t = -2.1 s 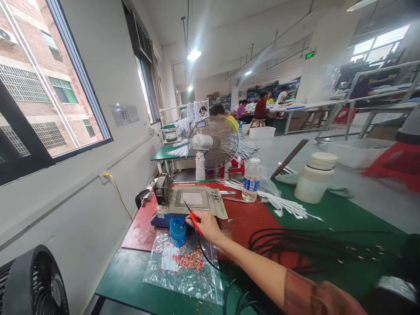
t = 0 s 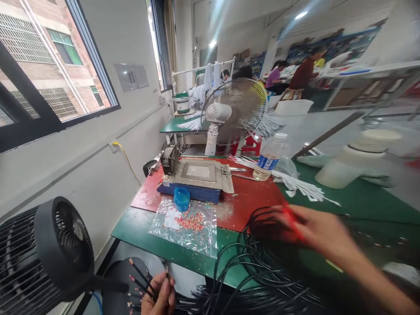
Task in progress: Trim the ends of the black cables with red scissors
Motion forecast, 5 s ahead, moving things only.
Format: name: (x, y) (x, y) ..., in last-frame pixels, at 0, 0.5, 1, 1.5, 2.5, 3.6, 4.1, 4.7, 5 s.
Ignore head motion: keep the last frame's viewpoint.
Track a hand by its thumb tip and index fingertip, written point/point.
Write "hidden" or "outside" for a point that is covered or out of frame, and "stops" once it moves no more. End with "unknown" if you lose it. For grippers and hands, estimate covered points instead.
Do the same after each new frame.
red scissors: hidden (189, 252) (199, 257) (201, 246) (206, 236) (207, 241) (208, 239) (210, 243) (210, 243)
bunch of black cables: hidden (157, 276) (163, 255) (169, 244) (183, 246) (186, 247) stops

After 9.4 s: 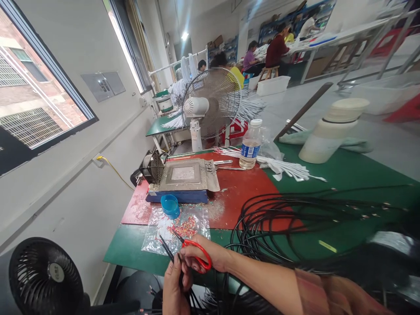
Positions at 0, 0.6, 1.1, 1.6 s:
red scissors: (194, 249) (191, 256) (179, 305) (180, 201)
bunch of black cables: (173, 262) (174, 274) (168, 301) (135, 312)
left hand: (178, 254)/(184, 270) (174, 259)/(176, 257) (168, 272)/(169, 272) (138, 263)/(143, 255)
right hand: (182, 250)/(189, 266) (179, 259)/(185, 262) (176, 304)/(178, 299) (170, 199)/(176, 202)

